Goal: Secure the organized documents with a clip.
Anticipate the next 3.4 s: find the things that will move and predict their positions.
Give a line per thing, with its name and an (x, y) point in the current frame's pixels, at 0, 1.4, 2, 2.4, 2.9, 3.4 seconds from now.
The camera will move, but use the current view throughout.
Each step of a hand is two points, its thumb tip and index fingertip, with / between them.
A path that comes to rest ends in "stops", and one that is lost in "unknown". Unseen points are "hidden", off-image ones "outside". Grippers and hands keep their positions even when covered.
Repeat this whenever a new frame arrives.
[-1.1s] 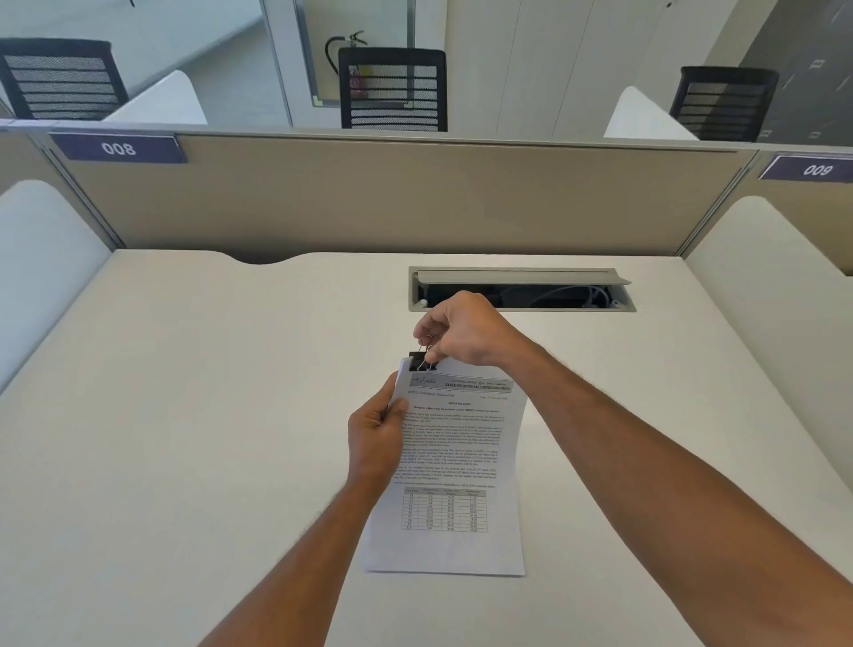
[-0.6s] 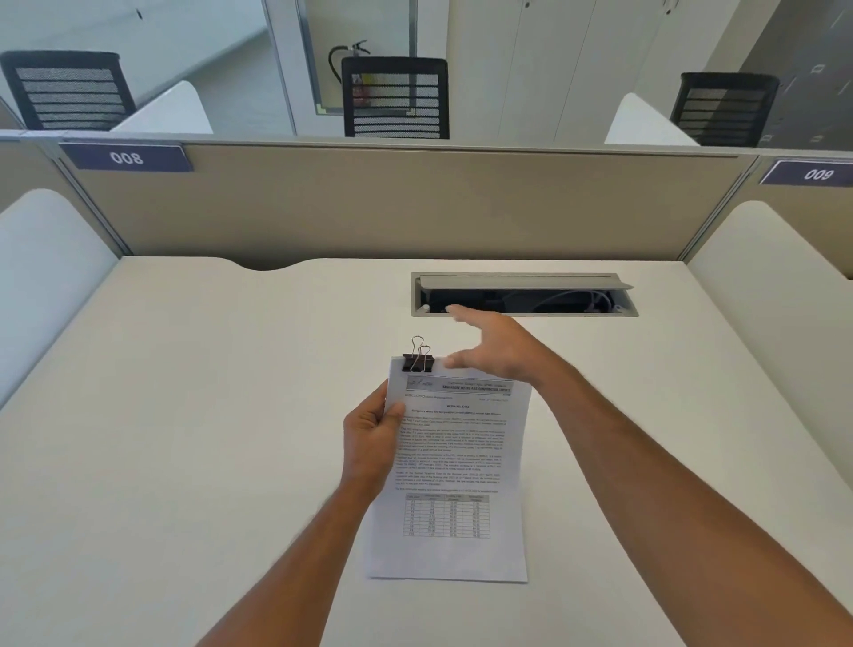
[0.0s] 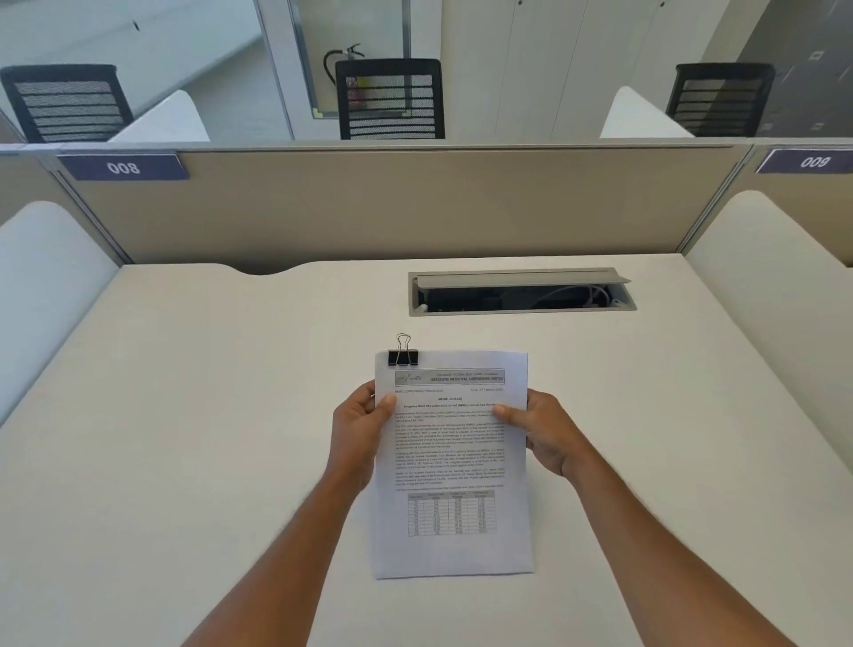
stack of printed documents: (452, 460) (461, 453) (432, 429) (409, 413) (374, 368) (360, 312)
black binder clip: (403, 356) (362, 387) (373, 328) (351, 318) (326, 302) (332, 261)
left hand: (394, 400)/(400, 384) (367, 400)/(377, 380) (378, 399)/(377, 390) (362, 413)/(363, 397) (341, 394)/(337, 382) (310, 355)/(299, 339)
right hand: (491, 411)/(484, 399) (510, 436)/(485, 409) (481, 395)/(472, 385) (455, 416)/(448, 400) (432, 408)/(423, 395) (401, 350)/(396, 343)

